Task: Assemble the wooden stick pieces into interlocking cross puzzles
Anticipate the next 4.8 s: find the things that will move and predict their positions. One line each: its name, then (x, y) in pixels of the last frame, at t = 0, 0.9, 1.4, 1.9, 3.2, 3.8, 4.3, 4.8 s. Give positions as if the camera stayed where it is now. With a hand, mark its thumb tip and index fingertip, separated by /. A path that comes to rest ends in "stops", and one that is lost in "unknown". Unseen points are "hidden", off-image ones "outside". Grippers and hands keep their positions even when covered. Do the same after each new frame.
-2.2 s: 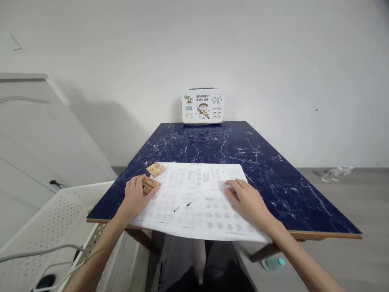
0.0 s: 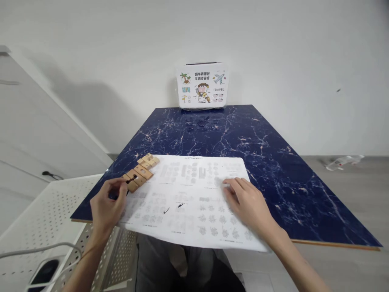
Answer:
short notched wooden block: (144, 164) (144, 164) hidden hidden (193, 197) (187, 193) (188, 190) (190, 183)
short notched wooden block: (153, 159) (153, 159) (155, 161) (164, 159) (213, 195) (197, 185) (204, 174) (197, 172)
short notched wooden block: (148, 161) (148, 161) hidden hidden (200, 200) stops
left hand: (125, 185)/(124, 181) (137, 183)/(132, 176) (155, 164)/(148, 157) (167, 166)/(162, 157) (195, 215)/(189, 185) (190, 206)/(182, 183) (192, 201)/(183, 180) (194, 195)/(183, 173)
right hand: (228, 189)/(224, 186) (226, 190)/(223, 187) (226, 191)/(223, 187) (226, 190)/(222, 187) (215, 196)/(215, 201) (196, 178)/(195, 186) (205, 166)/(201, 174) (201, 174)/(198, 174)

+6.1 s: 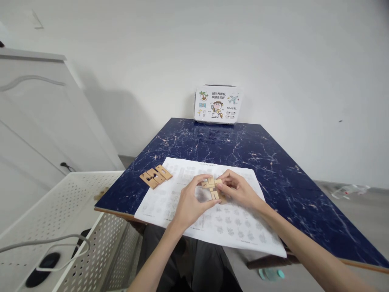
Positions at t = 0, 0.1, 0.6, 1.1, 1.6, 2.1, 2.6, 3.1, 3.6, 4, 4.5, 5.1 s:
short notched wooden block: (213, 192) (214, 193) (206, 186) (203, 184) (207, 185) (206, 184) (207, 186) (211, 189) (212, 190) (214, 192) (216, 195) (218, 194)
short notched wooden block: (210, 184) (211, 184) (203, 180) (200, 179) (205, 179) (203, 178) (204, 179) (205, 182) (206, 182) (208, 184) (209, 188) (221, 187)
short notched wooden block: (223, 196) (223, 196) (223, 196) (220, 190) (229, 184) (221, 180) (217, 185) (218, 187) (215, 187) (218, 189) (218, 192) (215, 192)
left hand: (219, 201)/(212, 178) (219, 201)/(213, 179) (213, 193)/(201, 175) (210, 189)/(198, 173) (213, 192)/(203, 173) (211, 190)/(200, 172) (213, 193)/(203, 172) (215, 196)/(208, 177) (217, 198)/(211, 177) (219, 201)/(213, 179) (219, 205)/(216, 181) (223, 207)/(215, 180)
right hand: (217, 184)/(220, 184) (217, 184)/(220, 184) (220, 177)/(216, 174) (218, 204)/(214, 186) (224, 184)/(222, 185) (223, 181)/(218, 176) (222, 189)/(213, 184) (219, 193)/(212, 188) (222, 194)/(216, 188) (225, 195)/(219, 187) (220, 196)/(215, 189) (225, 187)/(230, 201)

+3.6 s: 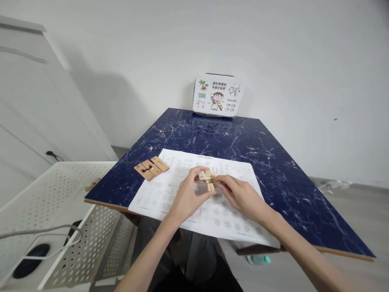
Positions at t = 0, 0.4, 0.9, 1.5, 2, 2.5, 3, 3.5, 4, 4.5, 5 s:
short notched wooden block: (210, 183) (212, 186) (214, 188) (216, 188) (233, 183) (253, 169) stops
short notched wooden block: (204, 176) (206, 178) (207, 181) (219, 180) (229, 180) (246, 172) (246, 172) hidden hidden hidden hidden
short notched wooden block: (213, 181) (216, 183) (216, 186) (213, 185) (232, 180) (257, 171) stops
flat notched wooden slat marked 3: (143, 172) (143, 172) (143, 172) (143, 172) (143, 172) hidden hidden hidden (203, 183) (200, 178) (200, 175)
flat notched wooden slat: (152, 168) (152, 168) (152, 168) (152, 168) (152, 168) (154, 169) (160, 168) (222, 185) (224, 181) stops
flat slotted wooden slat: (160, 164) (160, 164) (160, 164) (160, 164) (160, 164) (159, 165) (162, 165) (219, 182) (218, 181) (220, 177) (220, 171)
left hand: (215, 192)/(209, 171) (217, 195)/(211, 172) (217, 199)/(215, 175) (222, 202)/(214, 174) (216, 198)/(213, 171) (166, 172)/(150, 158) (167, 170)/(156, 156) (224, 195)/(219, 169) (210, 198)/(201, 173) (202, 189)/(201, 167) (196, 177)/(190, 180)
right hand: (221, 188)/(214, 182) (223, 189)/(218, 180) (219, 190)/(213, 182) (224, 181)/(228, 195) (242, 178)/(246, 194) (260, 170)/(269, 181) (212, 168)/(216, 175) (224, 157)/(226, 165) (217, 172)/(218, 169) (217, 171)/(214, 168) (218, 175)/(226, 177)

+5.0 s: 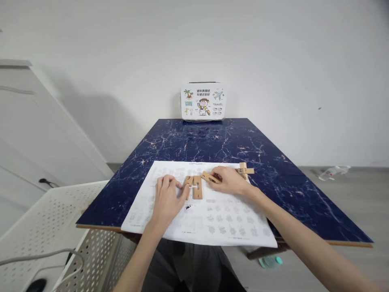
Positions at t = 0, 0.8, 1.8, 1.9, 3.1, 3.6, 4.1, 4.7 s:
flat notched wooden slat marked 3: (187, 186) (194, 180) (195, 180) (195, 180) (189, 182) (193, 176) stops
flat slotted wooden slat: (210, 178) (209, 164) (203, 173) (203, 174) (195, 176) (189, 180) stops
left hand: (187, 186)/(182, 190) (190, 187)/(190, 190) (188, 184)/(189, 192) (188, 185)/(190, 192) (184, 182)/(186, 191) (188, 183)/(190, 192) (189, 185)/(189, 195) (187, 182)/(189, 191)
right hand: (209, 181)/(218, 182) (210, 165)/(208, 172) (198, 183)/(190, 171) (196, 191)/(192, 165) (198, 188)/(191, 168) (196, 192)/(187, 174) stops

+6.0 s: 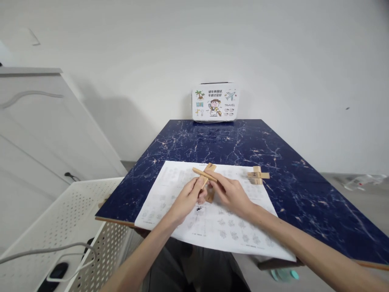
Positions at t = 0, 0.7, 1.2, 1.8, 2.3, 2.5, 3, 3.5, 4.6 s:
flat notched wooden slat marked 3: (208, 172) (208, 173) (210, 171) (211, 170) (210, 172) (210, 171) (195, 174) (194, 174) (185, 191)
flat notched wooden slat: (210, 195) (210, 195) (210, 195) (210, 195) (210, 195) (209, 193) (209, 189) (211, 187) (194, 197)
flat slotted wooden slat: (205, 174) (203, 176) (208, 173) (209, 173) (207, 177) (206, 177) (191, 180) (192, 181) (188, 184)
left hand: (206, 178)/(208, 187) (205, 179)/(205, 189) (208, 177)/(209, 187) (209, 176)/(209, 186) (209, 178)/(209, 187) (207, 178)/(208, 188) (192, 183)/(191, 193) (194, 187)/(196, 191) (188, 185)/(185, 194)
right hand: (214, 184)/(205, 172) (217, 188)/(202, 177) (217, 181)/(216, 181) (218, 182)/(217, 183) (215, 187)/(214, 188) (214, 189)/(211, 188) (205, 199)/(207, 180) (211, 193)/(210, 177) (205, 209)/(191, 184)

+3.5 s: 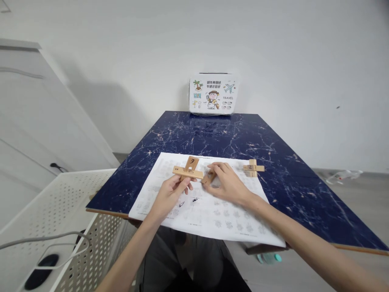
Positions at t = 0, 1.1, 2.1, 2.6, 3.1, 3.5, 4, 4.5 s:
flat notched wooden slat marked 3: (191, 165) (181, 182) hidden hidden hidden (187, 192) (188, 194) (195, 191)
flat notched wooden slat: (208, 178) (195, 186) (184, 197) (178, 200) (180, 198) (184, 196) (184, 196) (191, 193)
flat slotted wooden slat: (188, 173) (185, 175) hidden hidden (181, 180) (184, 179) (190, 183) (198, 176)
left hand: (191, 178)/(192, 183) (185, 176)/(181, 186) (187, 186)/(177, 191) (186, 187)/(175, 192) (187, 190)/(175, 195) (190, 187)/(177, 201) (190, 186)/(180, 202) (189, 187)/(190, 204)
right hand: (207, 184)/(206, 169) (202, 200)/(189, 174) (204, 197)/(175, 198) (199, 206)/(174, 202) (199, 199)/(176, 200) (204, 196)/(179, 189) (204, 199)/(181, 190) (213, 197)/(190, 188)

